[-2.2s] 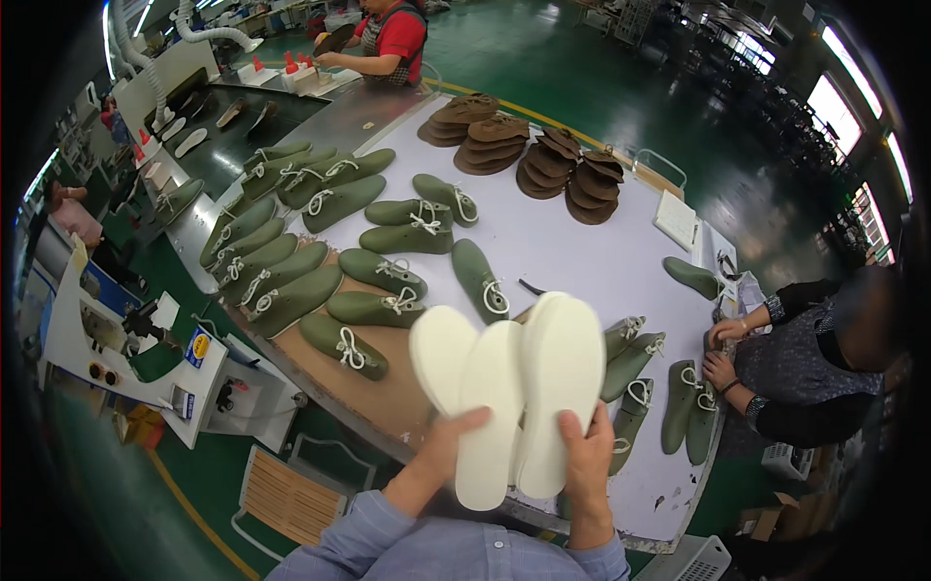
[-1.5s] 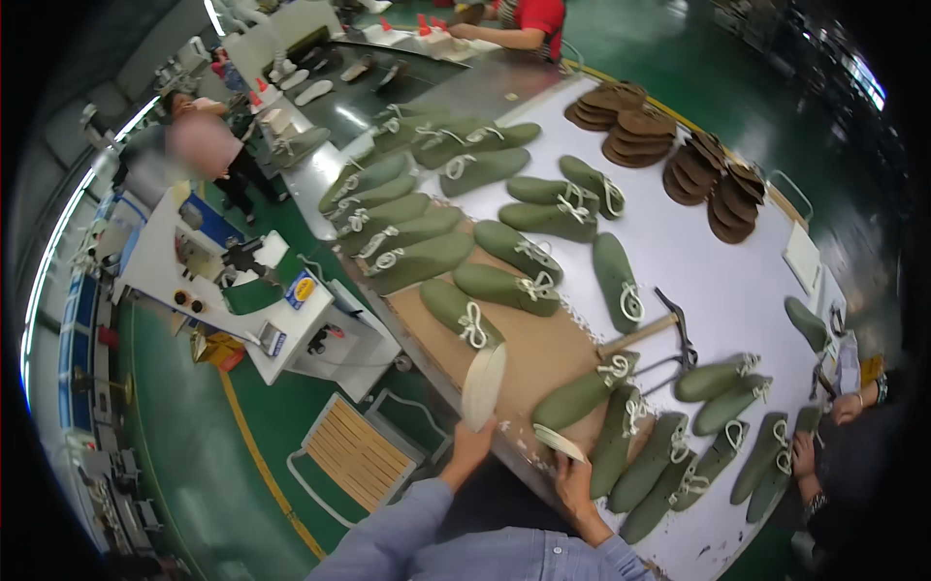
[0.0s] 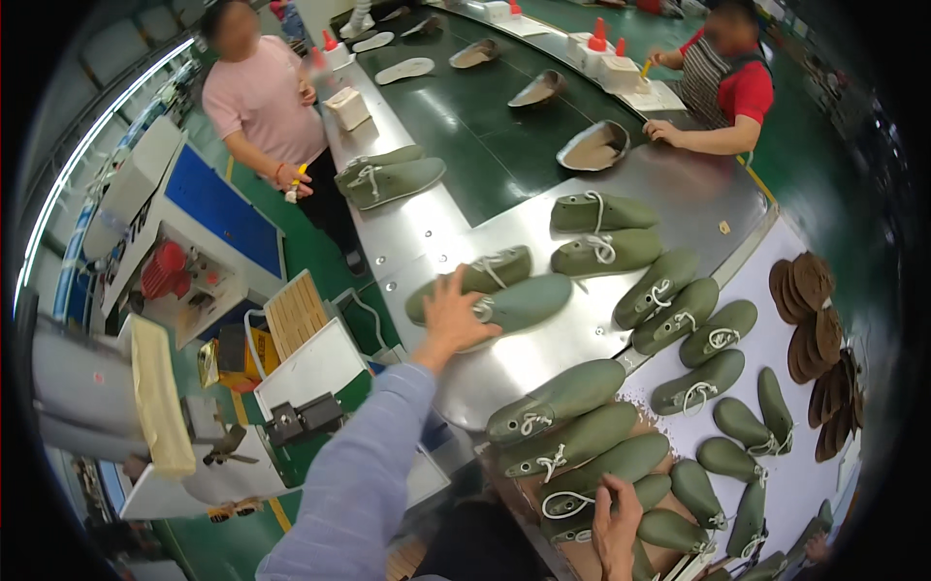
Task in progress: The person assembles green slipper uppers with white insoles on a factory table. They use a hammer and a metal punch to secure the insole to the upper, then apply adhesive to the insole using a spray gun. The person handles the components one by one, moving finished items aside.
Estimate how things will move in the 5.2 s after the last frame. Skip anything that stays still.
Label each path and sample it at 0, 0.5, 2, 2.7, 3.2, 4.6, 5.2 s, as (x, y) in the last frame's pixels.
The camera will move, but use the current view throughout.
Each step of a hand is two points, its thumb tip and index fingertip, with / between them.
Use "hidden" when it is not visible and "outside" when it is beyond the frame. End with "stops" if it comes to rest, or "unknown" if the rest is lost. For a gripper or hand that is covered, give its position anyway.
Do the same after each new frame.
green shoe last: (473, 279) (419, 202) (393, 159) (393, 159) (393, 159) (393, 159) hidden
blue-green shoe last: (516, 304) (445, 227) (405, 172) stops
green shoe last: (604, 214) (604, 214) (613, 204) (435, 197) (408, 194) stops
green shoe last: (607, 251) (607, 251) (610, 240) (446, 232) (423, 219) stops
green shoe last: (556, 399) (556, 399) (556, 399) (556, 399) (564, 394) (410, 253) (410, 253)
green shoe last: (570, 440) (570, 440) (570, 440) (570, 440) (584, 436) (473, 271) (490, 273)
green shoe last: (608, 474) (608, 474) (608, 474) (608, 474) (609, 467) (498, 309) hidden
green shoe last: (633, 500) (633, 500) (633, 500) (633, 500) (628, 500) (498, 339) (513, 368)
green shoe last: (656, 288) (656, 288) (656, 288) (656, 288) (656, 288) (656, 288) (666, 261)
green shoe last: (676, 315) (676, 315) (676, 315) (676, 315) (676, 315) (676, 315) (663, 296)
left hand: (494, 332)/(481, 299) (423, 255)/(401, 231) (590, 251)/(582, 223) (423, 251)/(405, 234) (544, 470)/(546, 434) (477, 344)/(472, 306) (637, 293)/(619, 262)
right hand: (598, 496)/(608, 477) (616, 461)/(620, 455) (618, 463)/(616, 457) (616, 460)/(615, 455) (616, 460)/(632, 449) (629, 391)/(664, 391) (704, 334)/(736, 327)

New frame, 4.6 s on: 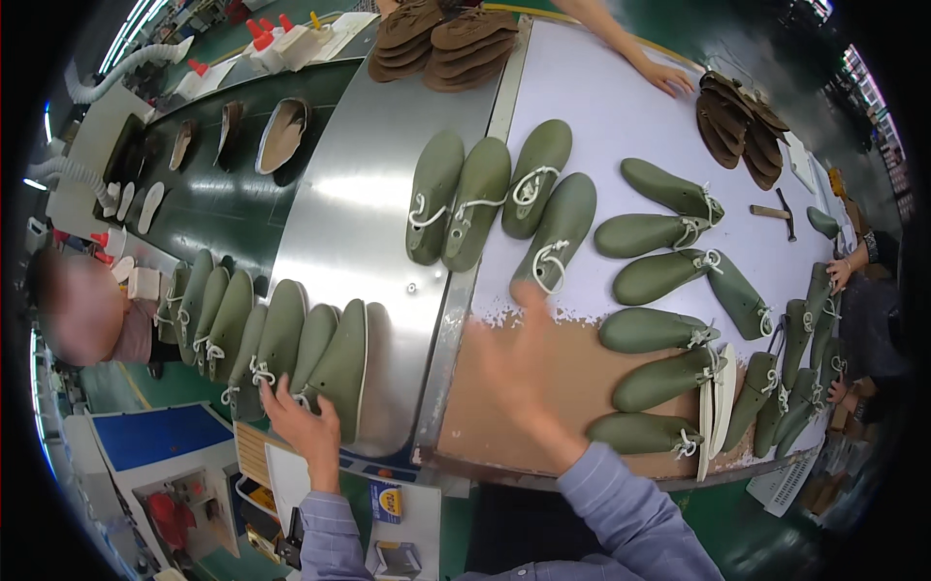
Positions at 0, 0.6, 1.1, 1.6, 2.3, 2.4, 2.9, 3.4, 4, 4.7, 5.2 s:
wooden-handled hammer: (772, 214) (772, 214) (772, 214) (772, 214) (772, 214) (772, 214) (775, 231) (739, 316) (820, 426) (779, 503) (776, 434)
black metal pincers: hidden hidden hidden hidden hidden (762, 339) (762, 339) (746, 329) (804, 425) (774, 499) (759, 512)
green shoe last: (644, 433) (644, 433) (644, 433) (649, 423) (564, 435) stops
green shoe last: (666, 379) (666, 379) (666, 379) (658, 375) (631, 394) (627, 396) (611, 407) stops
green shoe last: (655, 330) (655, 330) (655, 330) (655, 330) (603, 340) (596, 341) (580, 373) stops
green shoe last: (669, 189) (669, 189) (669, 189) (669, 189) (669, 189) (669, 189) (676, 198) (646, 266) (638, 326) (651, 339) (651, 339)
green shoe last: (647, 234) (647, 234) (647, 234) (647, 234) (647, 234) (647, 234) (647, 234) (594, 265) (562, 327) stops
green shoe last: (662, 275) (662, 275) (662, 275) (662, 275) (662, 275) (662, 275) (662, 275) (570, 298) (487, 347) stops
green shoe last: (342, 370) (372, 382) stops
green shoe last: (433, 195) (421, 171) (352, 217) (338, 224) hidden hidden hidden hidden hidden hidden hidden
green shoe last: (476, 202) (449, 201) (382, 219) (376, 232) hidden hidden hidden hidden hidden hidden hidden
green shoe last: (537, 177) (539, 179) (419, 230) (419, 230) hidden hidden hidden hidden hidden hidden hidden
blue-green shoe last: (556, 235) (575, 219) (429, 257) stops
left hand: (328, 391)/(293, 370) (427, 219)/(392, 206) (409, 252)/(380, 224) (649, 443)/(677, 408) (717, 372)/(719, 334) (720, 366)/(721, 329) (703, 228)/(691, 202) (674, 311)/(653, 276) (696, 360)/(699, 334) (822, 408)/(833, 386) (797, 401)/(810, 380)
right hand: (468, 329)/(517, 291) (528, 194)/(561, 157) (471, 324)/(482, 285) (677, 443)/(679, 428) (747, 261)/(735, 259) (766, 222)/(761, 221) (769, 260)/(775, 242) (732, 351)/(740, 345) (803, 446)/(809, 446) (772, 497)/(766, 502) (763, 447)/(768, 449)

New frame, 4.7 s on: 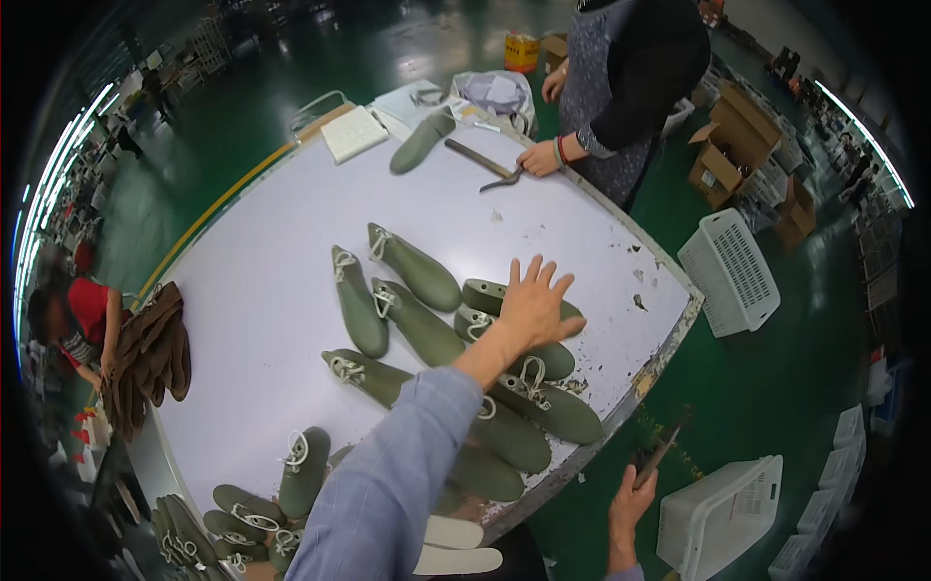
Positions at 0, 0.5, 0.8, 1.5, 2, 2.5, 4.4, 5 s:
wooden-handled hammer: (658, 455) (549, 414) (512, 426) (666, 493) (569, 499) (558, 537) hidden hidden
black metal pincers: (644, 458) (648, 473) (651, 483) (654, 499) (596, 522) (545, 537) hidden hidden
olive green shoe last: (521, 305) (507, 328) (474, 323) stops
green shoe last: (415, 266) (415, 266) (411, 259) hidden hidden hidden (310, 364) (310, 364)
left hand: (576, 327)/(568, 281) (529, 361)/(528, 318) (436, 268)/(429, 245) (313, 318)/(307, 301) unknown
right hand: (630, 466)/(634, 471) (533, 449)/(549, 439) (509, 460)/(522, 453) (637, 506)/(640, 508) (556, 503)/(563, 501) (540, 555)/(548, 549) (524, 527)/(528, 523) (509, 563)/(514, 557)

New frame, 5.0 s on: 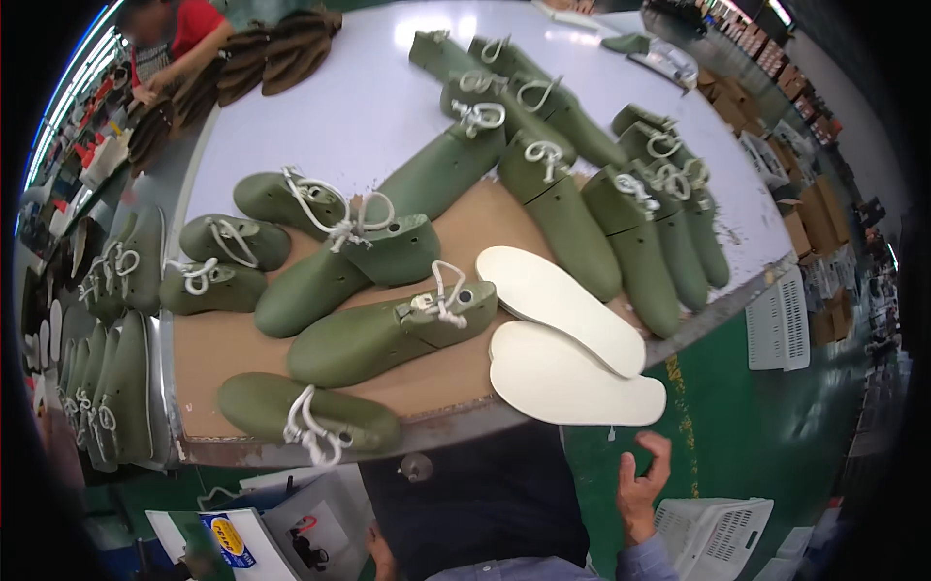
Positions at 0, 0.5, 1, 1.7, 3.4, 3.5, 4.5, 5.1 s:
stack of white insoles: (572, 381) (572, 381) (557, 358) (567, 364) stops
white insole with red print: hidden hidden hidden (567, 496) (584, 458) (587, 455) (621, 352) (506, 509)
green shoe last: (439, 171) (439, 171) (439, 171) (439, 171) (439, 171) (439, 171) (463, 152) (534, 563)
green shoe last: (308, 413) (308, 413) (301, 424) (259, 383) (282, 390) stops
green shoe last: (390, 334) (390, 334) (390, 334) (390, 334) (413, 314) (416, 318) (409, 334) (409, 334)
left hand: (373, 521)/(375, 521) (354, 515)/(337, 499) (337, 415)/(266, 377) (289, 378)/(241, 354) (435, 326)/(431, 263) (432, 335)/(432, 274) (449, 192)/(440, 135) (500, 555)/(557, 564)
right hand: (619, 451)/(632, 439) (580, 406)/(581, 380) (626, 367)/(623, 342) (551, 543)/(537, 482) (608, 492)/(560, 491) (609, 494)/(563, 491) (644, 395)/(593, 386) (561, 553)/(514, 516)

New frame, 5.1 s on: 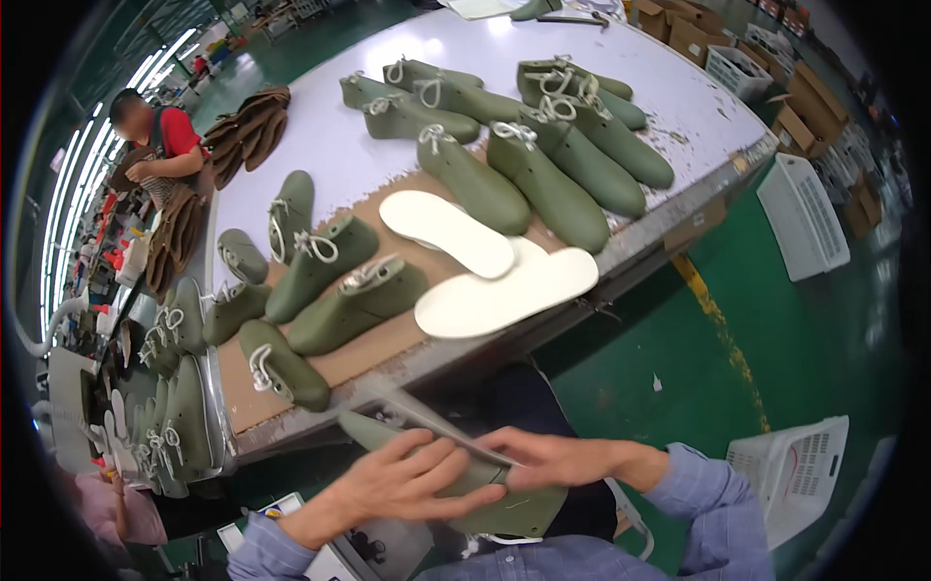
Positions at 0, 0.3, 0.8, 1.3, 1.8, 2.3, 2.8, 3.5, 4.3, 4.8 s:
white insole with red print: (444, 428) (452, 455) (467, 471) (468, 473) (468, 467) (464, 475) (461, 476) (465, 477) (464, 469) (456, 471)
yellow and black pneumatic gun: hidden hidden hidden hidden (601, 435) (552, 479) (540, 492) (518, 495) (445, 514) (427, 521)
green shoe last: (465, 479) (479, 489) (478, 476) (486, 460) (483, 466) (480, 472) (476, 478) hidden hidden hidden
left hand: (449, 479)/(499, 486) (484, 532)/(503, 509) (492, 482)/(477, 436) (493, 483)/(483, 441) (505, 475)/(487, 436) (500, 481)/(481, 443) (494, 482)/(478, 443) (504, 479)/(486, 442) (457, 510)/(422, 478) (458, 505)/(416, 474)
right hand: (504, 475)/(475, 446) (509, 471)/(476, 442) (544, 334)/(548, 328) (552, 306)/(547, 286) (598, 466)/(602, 440) (567, 522)/(569, 462) (545, 537)/(558, 476) (528, 538)/(538, 479) (479, 539)/(476, 494) (460, 540)/(469, 497)

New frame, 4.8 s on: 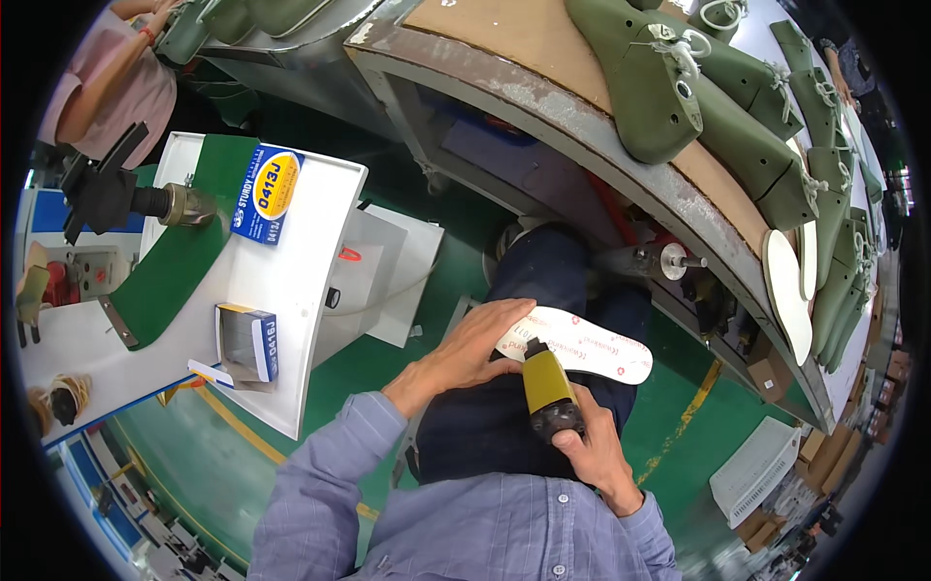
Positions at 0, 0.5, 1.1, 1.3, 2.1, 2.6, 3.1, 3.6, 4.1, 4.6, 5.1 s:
stack of white insoles: (804, 232) (804, 232) (804, 232) (804, 232) (804, 232) (788, 183) (795, 209) stops
white insole with red print: hidden hidden hidden hidden hidden hidden (846, 207) (595, 336) (569, 318) stops
yellow and black pneumatic gun: (550, 392) (583, 416) (606, 442) (606, 442) (606, 442) (606, 442) (606, 442) (606, 442) (559, 407) (599, 415) (635, 424)
green shoe last: hidden hidden hidden (616, 362) outside stops
green shoe last: (636, 73) (636, 73) (636, 73) (636, 73) (595, 38) (544, 38) (546, 162) (572, 385) hidden hidden hidden
left hand: (513, 367)/(534, 303) (557, 369)/(580, 302) (618, 378)/(641, 339) (659, 398)/(674, 313) (596, 71)/(544, 2) (543, 59)/(518, 1) (528, 220)/(507, 146) (626, 444)/(649, 427) (601, 361)/(618, 311) (596, 360)/(619, 309) (591, 358)/(625, 314)
right hand: (541, 437)/(560, 383) (555, 447)/(592, 403) (743, 374)/(751, 364) (746, 397)/(743, 387) (632, 180)/(638, 150) (788, 235)/(798, 229) (831, 264)/(827, 241) (622, 366)/(624, 334) (579, 421)/(592, 401) (603, 452)/(621, 407) (640, 463)/(648, 410)

